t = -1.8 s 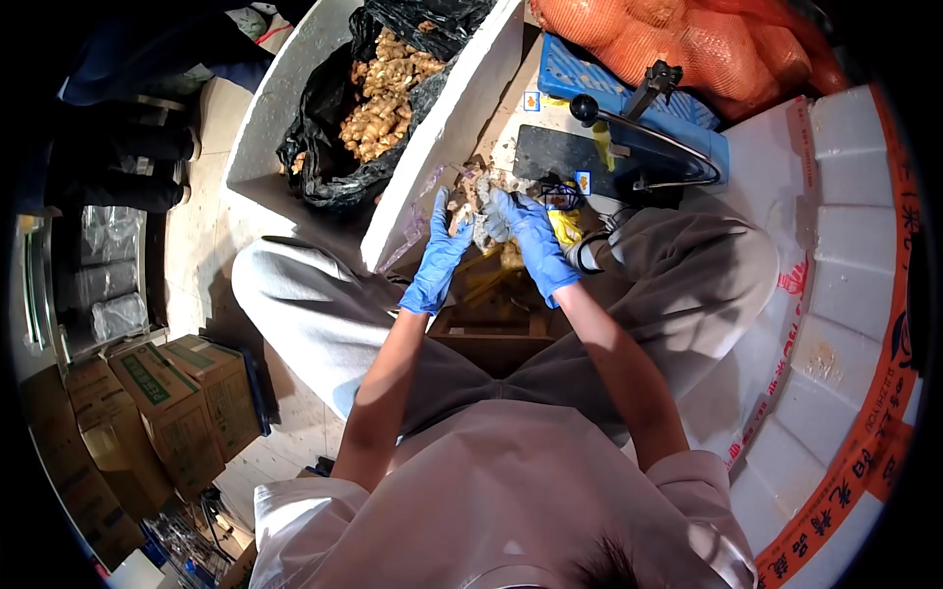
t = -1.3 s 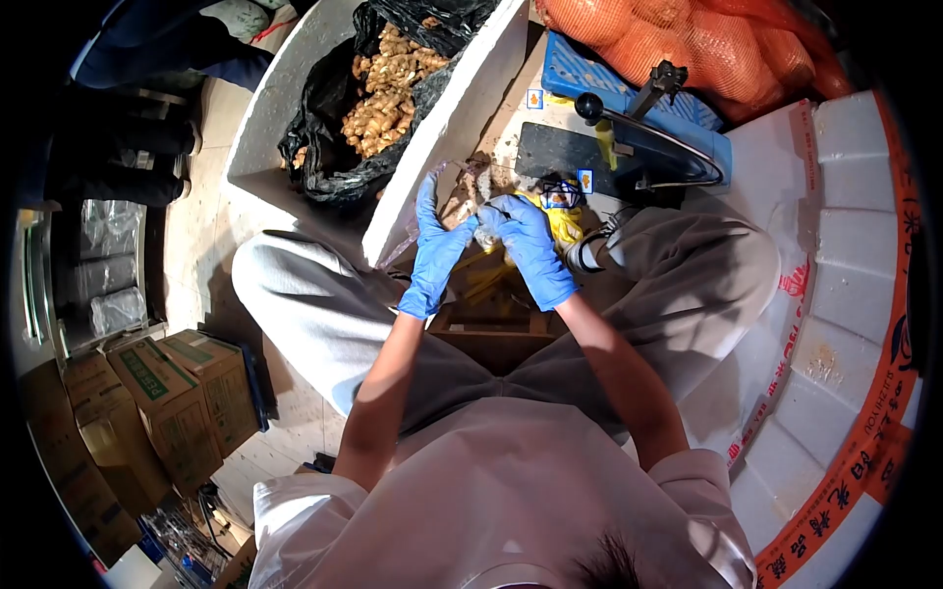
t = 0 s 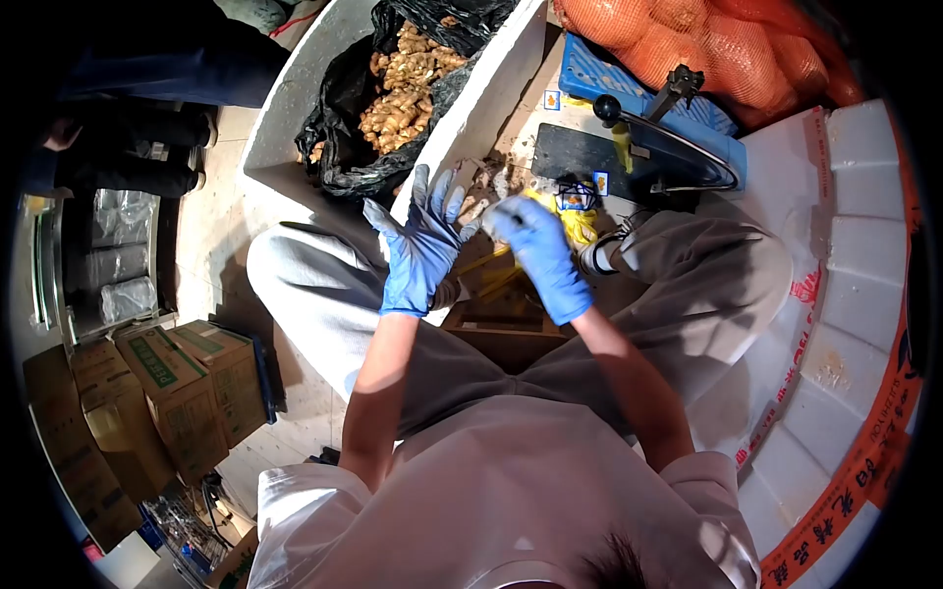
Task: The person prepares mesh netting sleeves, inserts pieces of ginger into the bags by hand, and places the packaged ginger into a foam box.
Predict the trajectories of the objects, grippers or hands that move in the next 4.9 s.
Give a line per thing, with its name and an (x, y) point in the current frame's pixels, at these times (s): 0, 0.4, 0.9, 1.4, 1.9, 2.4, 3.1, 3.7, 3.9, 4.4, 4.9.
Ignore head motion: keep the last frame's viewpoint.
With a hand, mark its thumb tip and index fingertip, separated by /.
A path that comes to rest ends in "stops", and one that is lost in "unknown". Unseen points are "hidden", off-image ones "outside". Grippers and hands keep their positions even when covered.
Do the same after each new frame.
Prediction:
yellow mesh bag of ginger: (549, 240) (549, 240) (549, 240) (549, 240) (549, 240) (549, 240) (549, 240) (544, 185) (541, 177) (548, 164) (575, 229)
left hand: (366, 206)/(429, 168) (401, 224)/(477, 195) (398, 209)/(461, 181) (370, 217)/(439, 170) (440, 229)/(448, 202) (423, 226)/(488, 210) (483, 249)/(481, 247) (503, 247)/(503, 251) (506, 236)/(507, 237) (529, 245)/(528, 212) (536, 231)/(533, 214)
right hand: (493, 222)/(495, 217) (491, 227)/(486, 224) (537, 198)/(505, 187) (538, 199)/(515, 198) (451, 287)/(454, 263) (445, 319)/(444, 312) (594, 243)/(599, 247) (549, 203)/(557, 207) (551, 211)/(554, 216) (521, 220)/(521, 214) (550, 220)/(547, 206)

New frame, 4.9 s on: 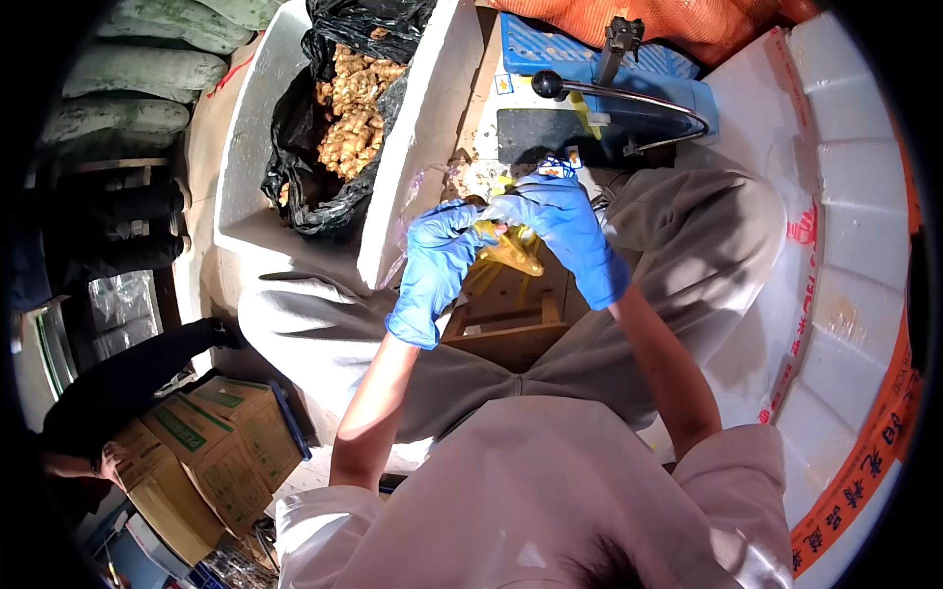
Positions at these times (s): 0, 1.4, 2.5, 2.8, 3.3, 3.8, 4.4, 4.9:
yellow mesh bag of ginger: (508, 244) (494, 266) (378, 193) (372, 190) (397, 207) (327, 210) (376, 257) (396, 280)
left hand: (497, 234)/(490, 217) (425, 258)/(401, 225) (196, 154)/(204, 119) (183, 153)/(194, 122) (255, 153)/(271, 140) (188, 202)/(167, 153) (213, 211)/(253, 211) (307, 179)/(329, 196)
right hand: (505, 222)/(499, 209) (513, 221)/(471, 217) (519, 205)/(488, 194) (523, 217)/(494, 205) (519, 193)/(484, 197) (458, 300)/(489, 239) (502, 285)/(517, 247) (499, 356)/(492, 334)

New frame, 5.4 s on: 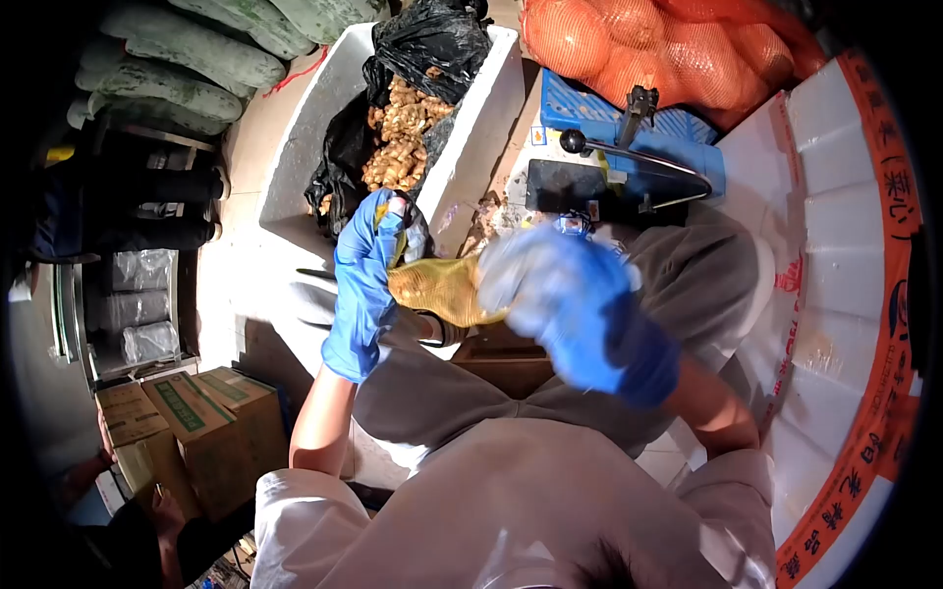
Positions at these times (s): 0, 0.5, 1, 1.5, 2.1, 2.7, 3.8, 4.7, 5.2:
yellow mesh bag of ginger: (439, 287) (416, 275) (400, 267) (422, 247) (458, 231) (499, 254) (479, 286) (479, 258) (518, 262)
left hand: (397, 201)/(405, 220) (270, 202)/(317, 216) (294, 195)/(336, 211) (338, 191)/(353, 200) (411, 198)/(401, 218) (469, 175)/(451, 164) (442, 275)/(446, 245) (427, 255)/(428, 245) (537, 279)/(514, 225)
right hand: (514, 308)/(522, 305) (501, 296)/(517, 286) (446, 301)/(444, 273) (478, 257)/(473, 250) (515, 243)/(512, 205) (473, 238)/(498, 206) (498, 259)/(487, 230) (520, 240)/(521, 230) (518, 251)/(518, 245)

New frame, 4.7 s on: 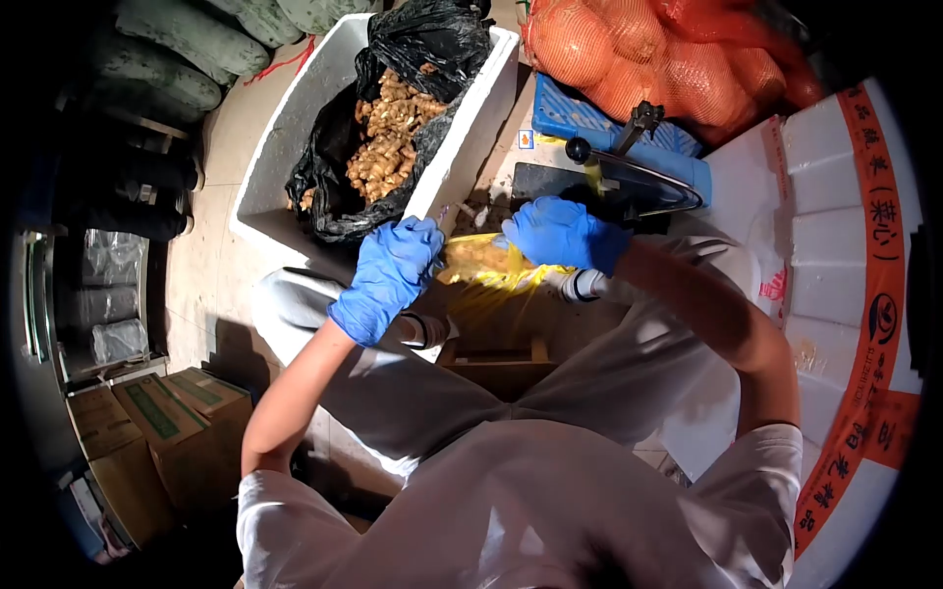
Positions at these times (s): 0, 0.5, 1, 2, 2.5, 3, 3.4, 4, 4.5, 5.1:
yellow mesh bag of ginger: (483, 261) (519, 266) (526, 264) (513, 256) (529, 242) (529, 239) (519, 239) (580, 172) (582, 168) (589, 166)
left hand: (430, 256)/(433, 246) (541, 284)/(517, 228) (526, 267)/(526, 252) (487, 232)/(464, 237) (497, 235)/(522, 213) (511, 231)/(517, 214) (533, 211)/(533, 219) (596, 164)/(594, 155) (601, 146)/(591, 139) (601, 146)/(589, 143)
right hand: (524, 244)/(526, 234) (518, 254)/(517, 249) (518, 250)/(525, 247) (564, 229)/(554, 218) (569, 278)/(624, 213) (529, 260)/(563, 191) (528, 237)/(537, 231) (573, 182)/(579, 183) (565, 176)/(566, 181) (578, 186)/(575, 198)

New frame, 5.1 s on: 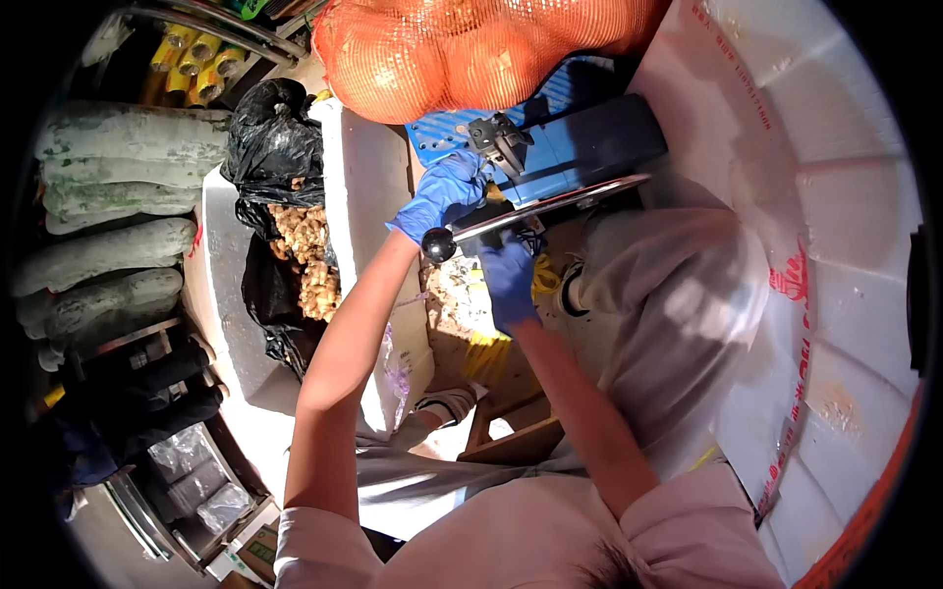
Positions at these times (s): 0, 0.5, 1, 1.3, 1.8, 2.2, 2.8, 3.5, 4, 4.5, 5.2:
yellow mesh bag of ginger: (491, 203) (451, 217) (456, 225) (459, 229) (464, 237) (493, 264) (438, 484) outside hidden hidden hidden
metal clipping machine lever with black knob: (541, 208) (552, 204) (514, 240) (511, 242) (538, 188) (530, 199) stops
left hand: (488, 171)/(476, 174) (485, 170)/(481, 171) (486, 172)/(487, 164) (490, 174)/(499, 160) (488, 177)/(493, 162) (474, 255)/(473, 250) (362, 494)/(362, 470) unknown
right hand: (483, 251)/(487, 265) (461, 259)/(457, 246) (409, 262)/(406, 255) (409, 270)/(408, 264) (461, 276)/(439, 241) (645, 556)/(634, 564) (515, 426)/(512, 374) (521, 444)/(516, 342) unknown

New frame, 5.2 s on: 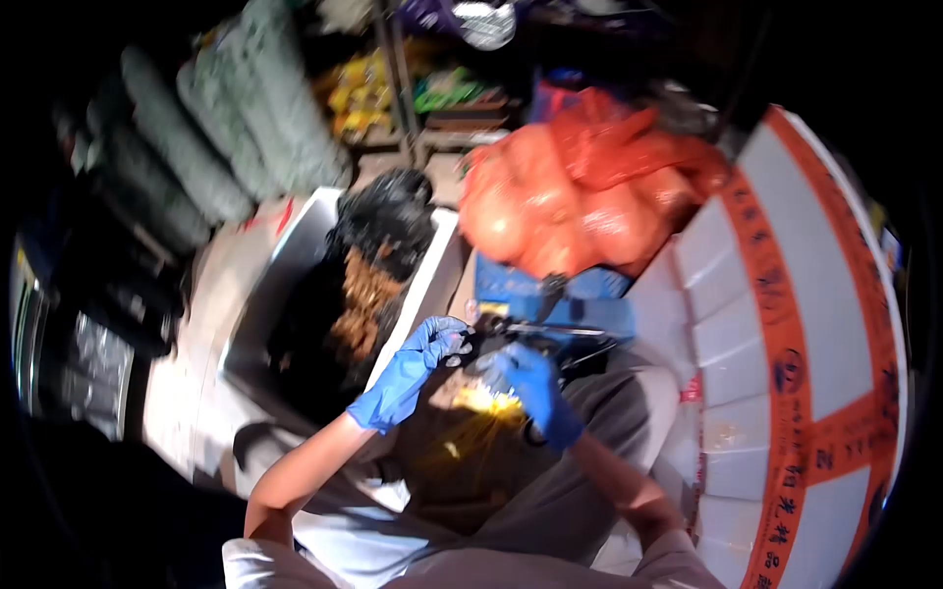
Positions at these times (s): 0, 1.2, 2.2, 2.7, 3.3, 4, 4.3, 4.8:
small blue and white label tag: hidden hidden hidden (501, 381) (463, 344) hidden hidden hidden
left hand: (456, 339)/(465, 332) (426, 379)/(437, 384) (417, 419)/(423, 407) (434, 399)/(435, 390) (423, 377)/(443, 392) (420, 353)/(434, 356) (435, 378)/(446, 375) (403, 342)/(406, 338)
right hand: (498, 363)/(490, 366) (387, 443)/(388, 435) (513, 384)/(518, 385) (505, 383)/(510, 383) (472, 358)/(477, 357) (454, 341)/(444, 342) (446, 328)/(436, 332) (414, 353)/(418, 355)

